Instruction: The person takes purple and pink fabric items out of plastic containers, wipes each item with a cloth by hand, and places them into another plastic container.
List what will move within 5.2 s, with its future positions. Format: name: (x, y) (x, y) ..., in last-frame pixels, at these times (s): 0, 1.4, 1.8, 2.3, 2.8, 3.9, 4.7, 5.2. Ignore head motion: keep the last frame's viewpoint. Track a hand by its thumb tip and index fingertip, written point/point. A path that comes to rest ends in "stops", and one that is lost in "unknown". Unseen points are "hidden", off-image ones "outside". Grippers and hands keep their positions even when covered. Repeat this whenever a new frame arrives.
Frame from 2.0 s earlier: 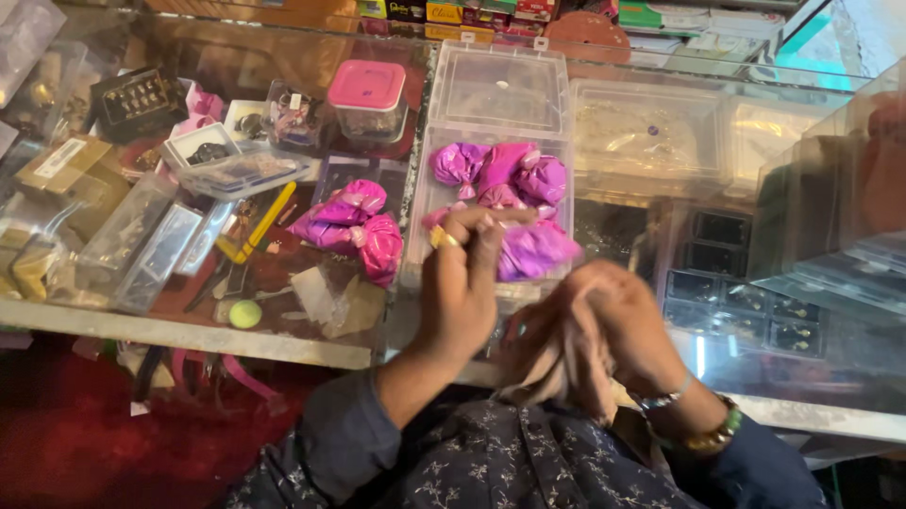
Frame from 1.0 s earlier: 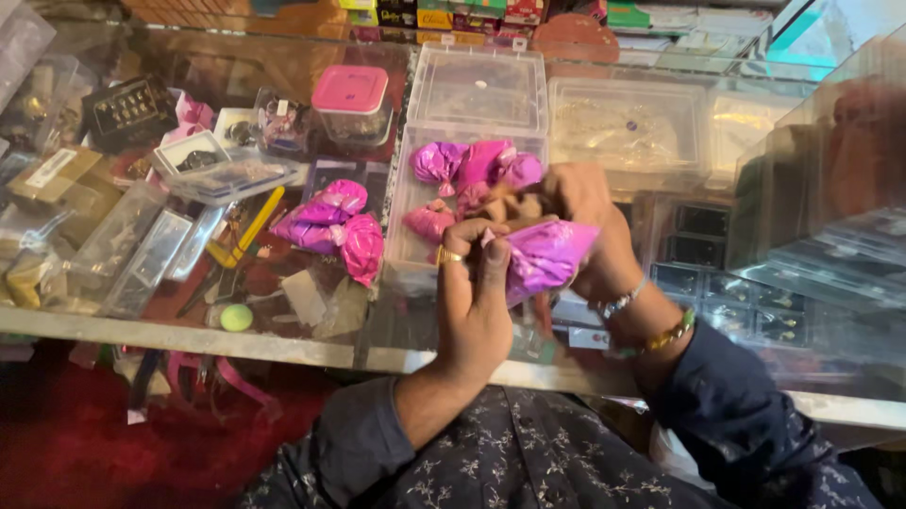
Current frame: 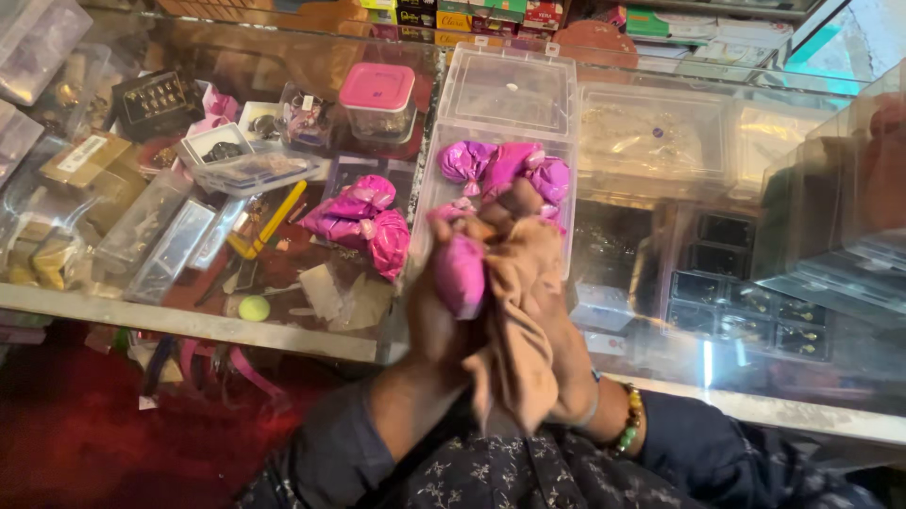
brown cloth: (520, 318) (389, 294) (526, 303) (649, 278) (779, 410) (579, 272) (626, 279) (539, 289)
clear plastic box with hinged lid: (504, 153) (504, 153) (504, 153) (504, 153) (531, 173) (533, 163) stops
purple knotted pouch: (460, 276) (351, 221) (384, 246) (379, 262) stops
dusty pink knotted pouch: (447, 215) (447, 215) (447, 215) (447, 215) (528, 248) (565, 223) (535, 245) (512, 227)
left hand: (462, 216)/(501, 219) (346, 240)/(362, 243) (392, 238)/(393, 231) (484, 212)/(482, 191) (520, 255)/(522, 231) (525, 213)/(564, 206) (495, 208)/(562, 200) (501, 235)/(555, 201)
right hand: (498, 325)/(484, 274) (389, 309)/(385, 266) (537, 316)/(542, 276) (706, 271)/(684, 253) (854, 355)/(817, 340) (553, 314)/(564, 273) (590, 312)/(558, 271) (519, 327)/(532, 255)

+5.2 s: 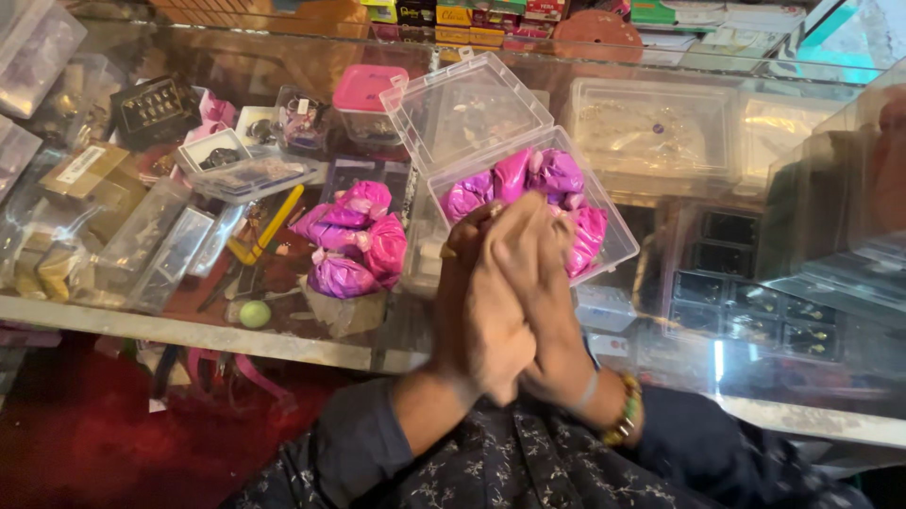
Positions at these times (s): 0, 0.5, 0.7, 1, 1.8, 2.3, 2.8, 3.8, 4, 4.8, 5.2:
brown cloth: (507, 297) (471, 296) (498, 361) (459, 323) (554, 333) (569, 341) (561, 250) (549, 249) (563, 305) (543, 317) (493, 329)
dusty pink knotted pouch: (481, 236) (461, 218) (454, 256) (462, 247) (443, 258) (431, 265) stops
violet knotted pouch: (467, 197) (467, 197) (467, 197) (467, 197) hidden hidden (523, 222) (517, 218) (503, 236) (472, 295) (438, 304)
left hand: (469, 244)/(524, 208) (456, 243)/(454, 210) (433, 240)/(442, 223) (423, 254)/(437, 234) (509, 227)/(511, 227) (498, 191)/(502, 190) (537, 240)/(547, 216) (500, 213)/(504, 180) (451, 195)/(468, 199) (443, 228)/(492, 246) (413, 252)/(481, 247)
right hand: (488, 334)/(498, 263) (482, 309)/(477, 268) (508, 361)/(479, 333) (475, 346)/(453, 314) (581, 327)/(565, 305) (602, 345)/(589, 320) (559, 228)/(597, 160) (535, 281)/(536, 245) (574, 315)/(558, 298) (507, 335)/(503, 262) (493, 360)/(478, 297)

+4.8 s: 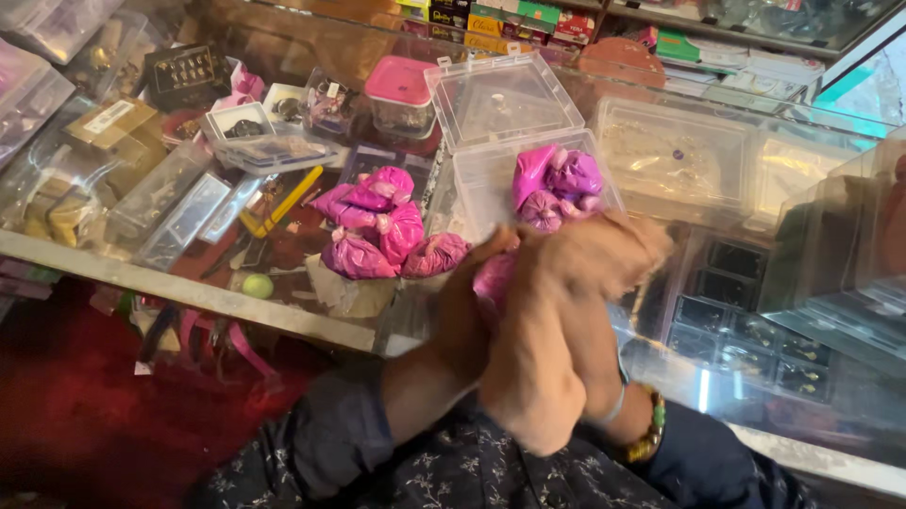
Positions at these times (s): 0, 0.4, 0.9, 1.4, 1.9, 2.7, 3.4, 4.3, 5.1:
brown cloth: (552, 318) (499, 325) (493, 371) (453, 335) (671, 326) (717, 352) (643, 264) (556, 357) (587, 330)
violet knotted pouch: (494, 283) (460, 289) (397, 274) (417, 255) (454, 238) (459, 219) stops
light pink knotted pouch: (542, 211) (542, 211) (542, 211) (542, 211) (542, 211) (570, 215) hidden (589, 225) (572, 249)
left hand: (465, 218)/(513, 241) (431, 239)/(499, 241) (382, 204)/(441, 226) (413, 203)/(447, 219) (497, 205)/(472, 193) (570, 202)/(572, 182) (630, 245)/(627, 232) (542, 207)/(564, 208) (547, 247)/(536, 237)
right hand: (514, 333)/(518, 260) (496, 357)/(489, 292) (497, 375)/(483, 332) (465, 336)/(467, 295) (608, 314)/(634, 279) (743, 334)/(692, 300) (636, 275)/(624, 223) (574, 366)/(566, 311) (577, 285)/(580, 243)

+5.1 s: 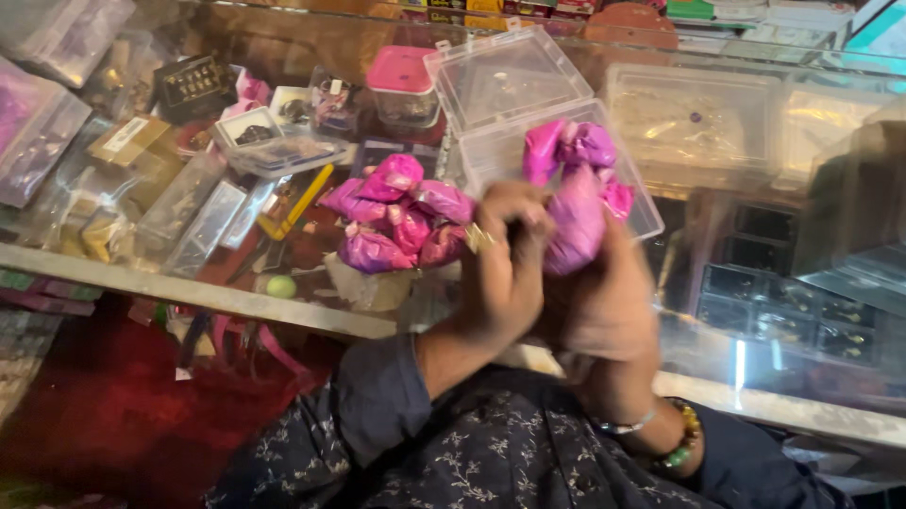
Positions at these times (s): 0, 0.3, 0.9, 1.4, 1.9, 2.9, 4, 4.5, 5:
brown cloth: (602, 304) (595, 254) (595, 287) (667, 313) (693, 275) (655, 261) (697, 253) (738, 203) (804, 186)
light pink knotted pouch: (573, 222) (545, 271) (398, 211) (391, 209) stops
bright pink knotted pouch: (542, 150) (542, 150) (542, 150) (576, 128) (658, 200) hidden (648, 224) (686, 260) (593, 154)
left hand: (553, 223)/(542, 214) (522, 248)/(508, 241) (394, 192)/(387, 163) (556, 165)/(548, 150) (629, 231)/(612, 198) (642, 258)/(627, 225) (621, 199)/(626, 195) (689, 235)/(680, 215) (555, 133)/(561, 129)
right hand: (588, 260)/(590, 217) (595, 272)/(553, 260) (587, 300)/(600, 268) (651, 337)/(643, 335) (703, 296)/(693, 273) (613, 245)/(630, 182) (683, 234)/(703, 184) (808, 171)/(722, 159) outside/(842, 134)

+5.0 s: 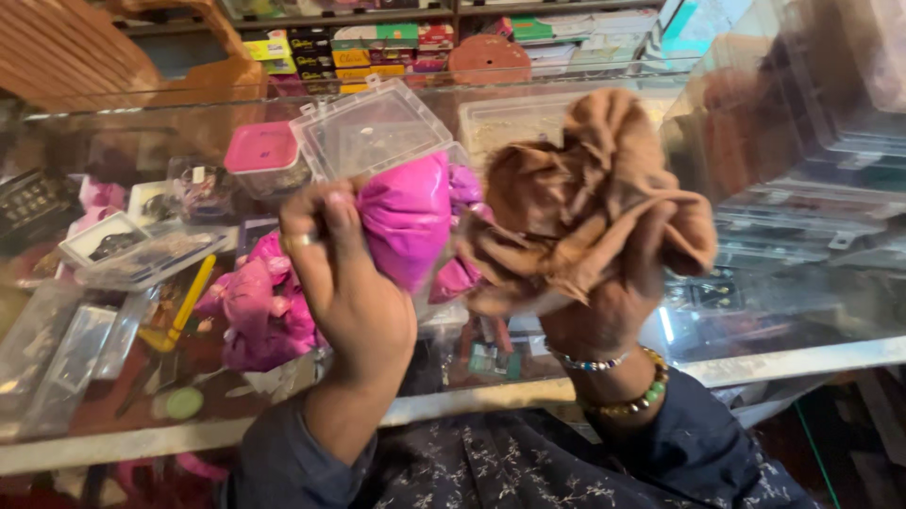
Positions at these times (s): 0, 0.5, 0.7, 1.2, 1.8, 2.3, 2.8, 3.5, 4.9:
brown cloth: (587, 205) (449, 305) (497, 220) (442, 247) (444, 315) (537, 297) (602, 302) (449, 314) (490, 327)
bright pink knotted pouch: (406, 215) (401, 236) (427, 274) (386, 291) (285, 291) (275, 265) stops
purple knotted pouch: (463, 185) (463, 185) (463, 185) (463, 185) (463, 185) (463, 185) (466, 190) hidden (444, 298)
left hand: (348, 213)/(360, 204) (385, 224)/(380, 186) (393, 247)/(394, 211) (345, 268)/(349, 250) (272, 260)/(268, 253) (382, 233)/(386, 209) (456, 183)/(452, 175) (483, 271)/(482, 265) (402, 248)/(406, 234)
right hand: (667, 215)/(602, 157) (469, 328)/(446, 297) (486, 266)/(478, 229) (423, 300)/(420, 287) (455, 341)/(427, 303) (545, 294)/(532, 289) (613, 289)/(593, 270) (485, 260)/(484, 239) (448, 315)/(441, 288)

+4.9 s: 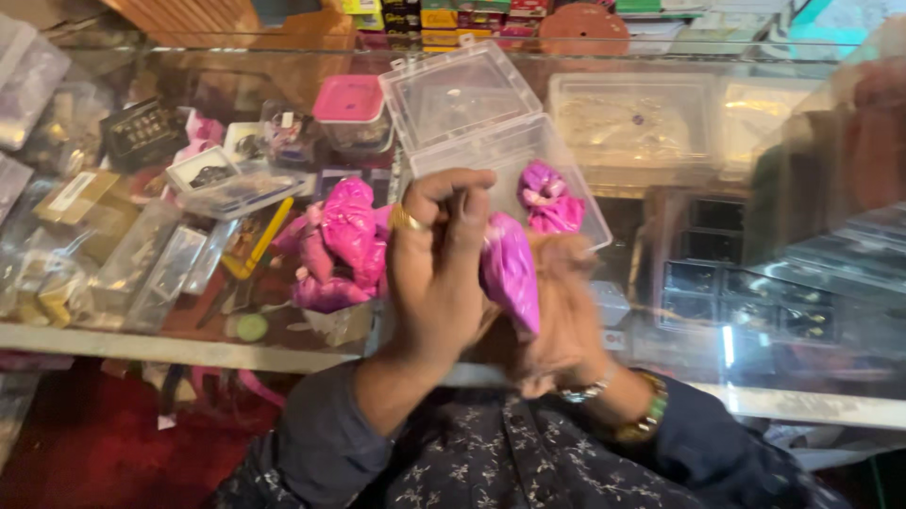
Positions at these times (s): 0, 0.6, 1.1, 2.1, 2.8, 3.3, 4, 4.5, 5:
brown cloth: (545, 311) (562, 321) (511, 214) (435, 266) (592, 270) (633, 300) (601, 319) (657, 318) (620, 186)
purple knotted pouch: (510, 271) (521, 275) (469, 258) hidden (427, 238) (404, 231) stops
magenta knotted pouch: (541, 184) (541, 184) (541, 184) (541, 184) (541, 184) (541, 184) (555, 186) (578, 207) (552, 198)
left hand: (477, 213)/(483, 200) (509, 258)/(516, 222) (497, 263)/(513, 252) (416, 250)/(451, 231) (429, 212)/(423, 202) (530, 227)/(529, 208) (582, 217)/(554, 203) (575, 213)/(566, 182) (559, 219)/(567, 231)
right hand: (505, 291)/(501, 264) (560, 266)/(553, 257) (504, 206)/(492, 188) (470, 300)/(470, 231) (620, 231)/(618, 232) (666, 271)/(663, 280) (628, 291)/(613, 282) (656, 316)/(633, 292) (588, 249)/(597, 191)

